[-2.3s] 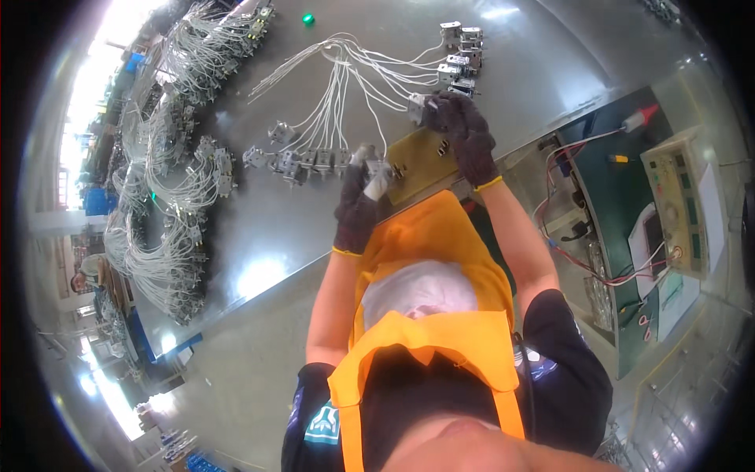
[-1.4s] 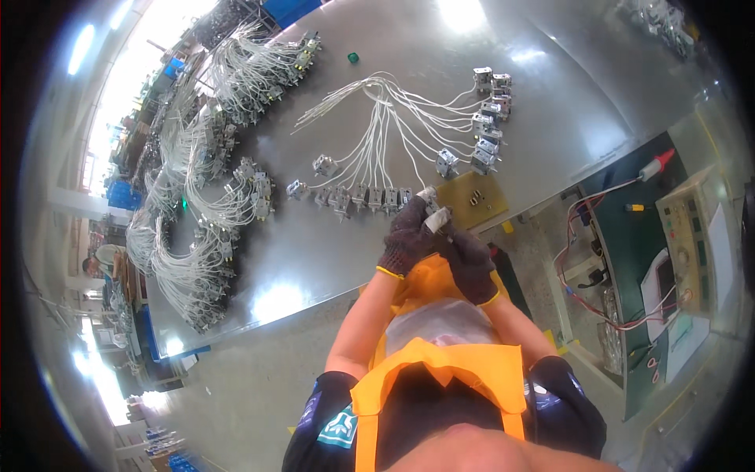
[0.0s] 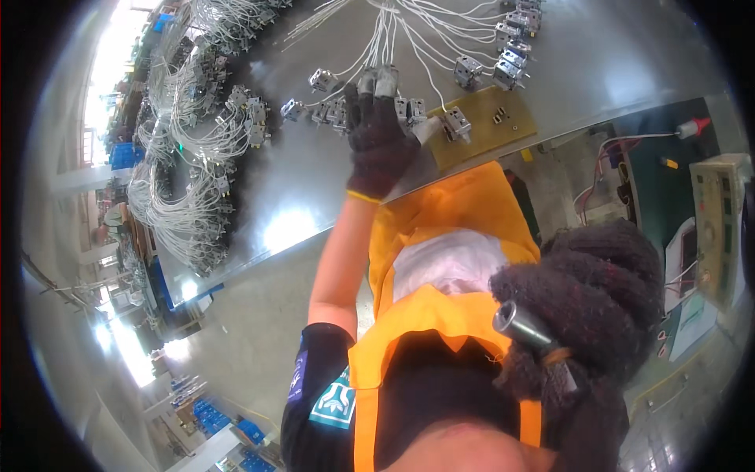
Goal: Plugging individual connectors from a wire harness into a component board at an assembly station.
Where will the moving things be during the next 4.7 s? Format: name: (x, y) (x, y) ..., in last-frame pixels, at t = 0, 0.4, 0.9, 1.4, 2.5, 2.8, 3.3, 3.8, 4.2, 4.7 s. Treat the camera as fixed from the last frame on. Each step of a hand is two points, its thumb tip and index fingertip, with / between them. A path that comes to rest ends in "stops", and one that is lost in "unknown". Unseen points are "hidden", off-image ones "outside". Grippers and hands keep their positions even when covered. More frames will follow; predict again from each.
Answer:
tied bundle of white wires with metal connectors: (410, 50) (411, 53) (408, 56) (407, 67) (402, 68) (406, 70) (415, 66) (414, 72) (410, 74) (407, 73)
small cylindrical metal tool: (531, 335) (518, 347) (443, 203) hidden hidden (468, 159) (456, 147) (471, 127) (489, 148) hidden
left hand: (430, 120)/(396, 74) (429, 127)/(405, 83) (411, 131)/(412, 99) (464, 157)/(444, 121) (461, 134)/(443, 113) (460, 139)/(441, 117) (437, 145)/(421, 108) (445, 141)/(426, 112) (453, 137)/(435, 111) (463, 135)/(450, 108)
right hand: (501, 357)/(486, 305) (494, 422)/(544, 316) (444, 216)/(434, 188) (524, 90)/(516, 79) (463, 164)/(460, 154) (467, 170)/(457, 157) (465, 144)/(448, 143) (474, 129)/(465, 120) (494, 152)/(487, 138) (466, 159)/(460, 144)

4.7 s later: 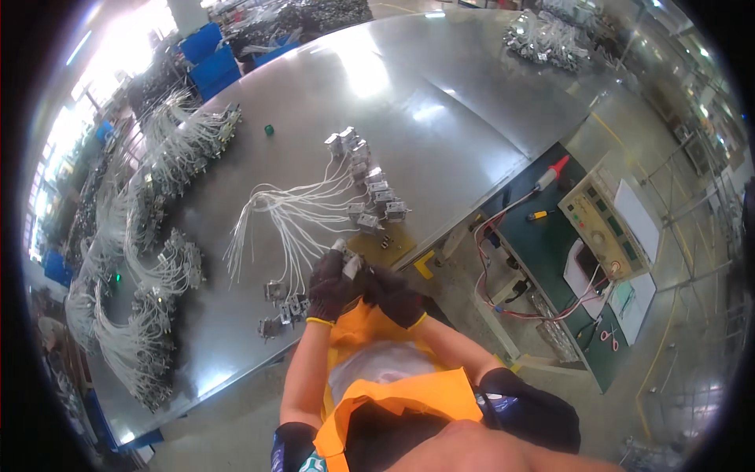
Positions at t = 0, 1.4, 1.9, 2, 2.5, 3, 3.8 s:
small cylindrical metal tool: hidden hidden (372, 273) (374, 265) (386, 228) hidden hidden
right hand: (367, 282)/(360, 272) (359, 294)/(354, 275) (371, 284)/(366, 276) (373, 273)/(368, 272) (385, 240)/(377, 241) (366, 286)/(361, 273) (377, 278)/(365, 281)

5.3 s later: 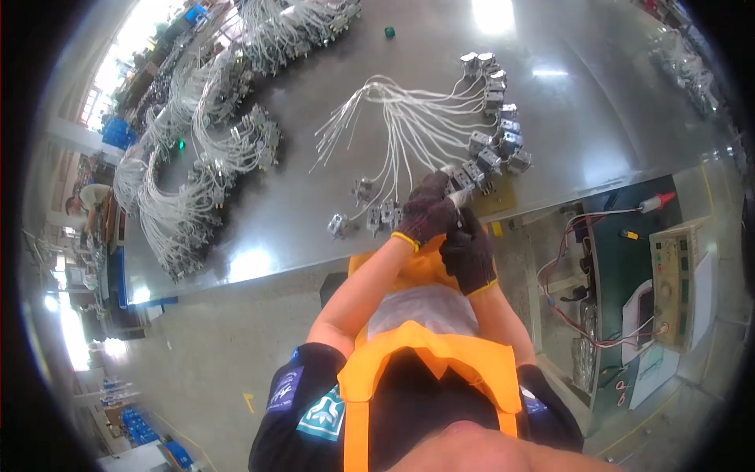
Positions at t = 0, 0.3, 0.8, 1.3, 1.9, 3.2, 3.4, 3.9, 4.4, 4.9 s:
small cylindrical metal tool: hidden (447, 235) (424, 228) (469, 216) hidden hidden hidden hidden (468, 201) hidden
left hand: (467, 198)/(452, 168) (413, 224)/(397, 179) (413, 238)/(411, 210) (447, 207)/(436, 179) (446, 201)/(438, 178) (450, 200)/(440, 175) (452, 196)/(443, 174) (451, 205)/(445, 179) (435, 199)/(424, 166) (438, 194)/(432, 165)
right hand: (460, 218)/(452, 227) (458, 235)/(448, 228) (432, 228)/(426, 220) (478, 215)/(469, 209) (450, 224)/(452, 209) (451, 226)/(452, 209) (459, 224)/(456, 212) (448, 227)/(440, 218) (480, 198)/(465, 191) (470, 191)/(463, 181)

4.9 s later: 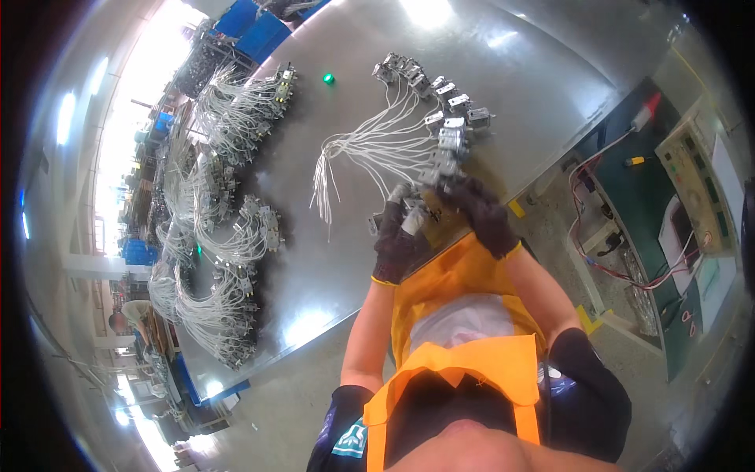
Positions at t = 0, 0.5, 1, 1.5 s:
left hand: (426, 215)/(410, 191) (443, 218)/(420, 186) (448, 211)/(439, 191) (420, 219)/(387, 193)
right hand: (457, 197)/(448, 191) (469, 240)/(465, 233) (452, 240)/(445, 231) (471, 230)/(463, 241)

